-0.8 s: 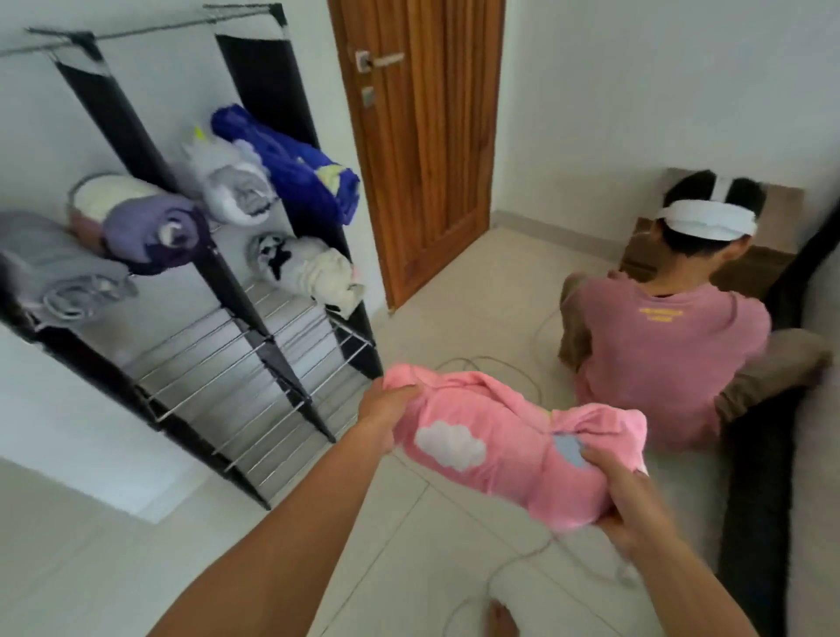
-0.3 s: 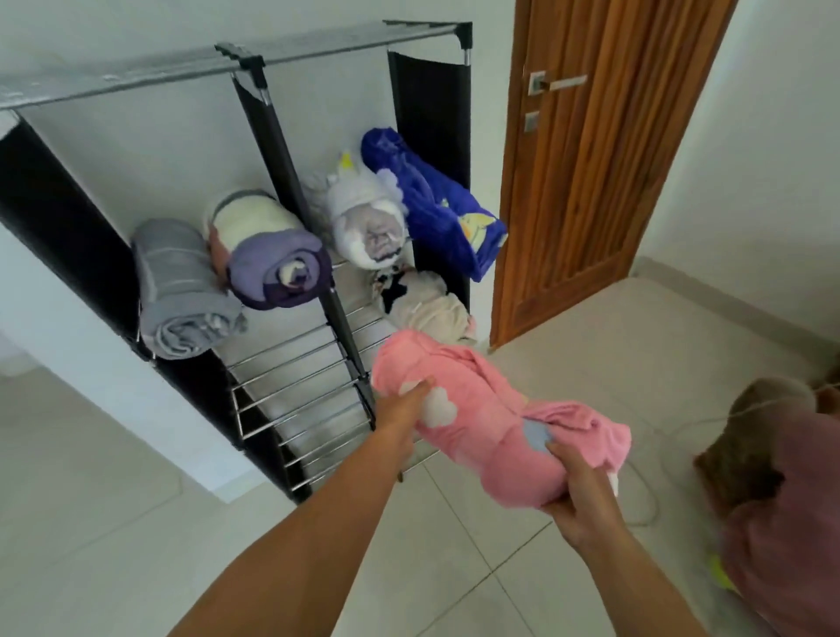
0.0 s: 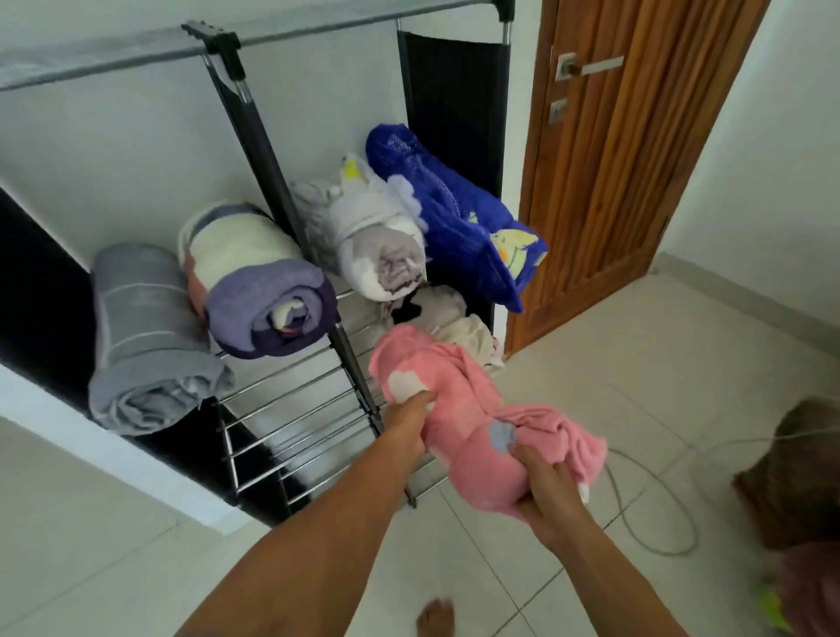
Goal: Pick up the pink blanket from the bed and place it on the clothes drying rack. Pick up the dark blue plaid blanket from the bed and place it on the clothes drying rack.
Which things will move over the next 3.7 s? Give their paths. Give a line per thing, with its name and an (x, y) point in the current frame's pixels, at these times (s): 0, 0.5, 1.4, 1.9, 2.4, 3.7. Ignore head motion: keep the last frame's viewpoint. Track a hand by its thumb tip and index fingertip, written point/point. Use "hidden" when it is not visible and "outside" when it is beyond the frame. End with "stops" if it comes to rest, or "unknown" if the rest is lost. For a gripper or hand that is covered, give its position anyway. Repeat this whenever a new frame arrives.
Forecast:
pink rolled blanket: (475, 423) (423, 372) (399, 365) (404, 386) stops
left hand: (441, 394)/(425, 403) (397, 347)/(382, 350) (452, 406)/(440, 395) outside unknown
right hand: (508, 446)/(515, 435) (427, 371)/(429, 377) (509, 416)/(500, 418) outside unknown

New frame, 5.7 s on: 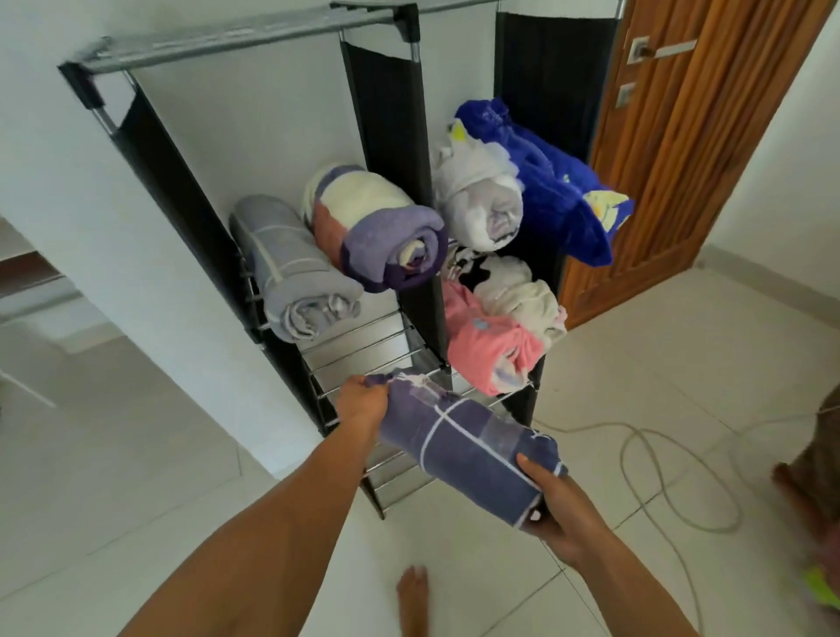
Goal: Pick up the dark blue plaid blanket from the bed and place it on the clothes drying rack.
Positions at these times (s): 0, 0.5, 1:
dark blue plaid rolled blanket: (462, 444) (402, 348) (404, 344)
right hand: (517, 457)/(513, 452) (422, 381)/(424, 379) (413, 372)/(414, 371)

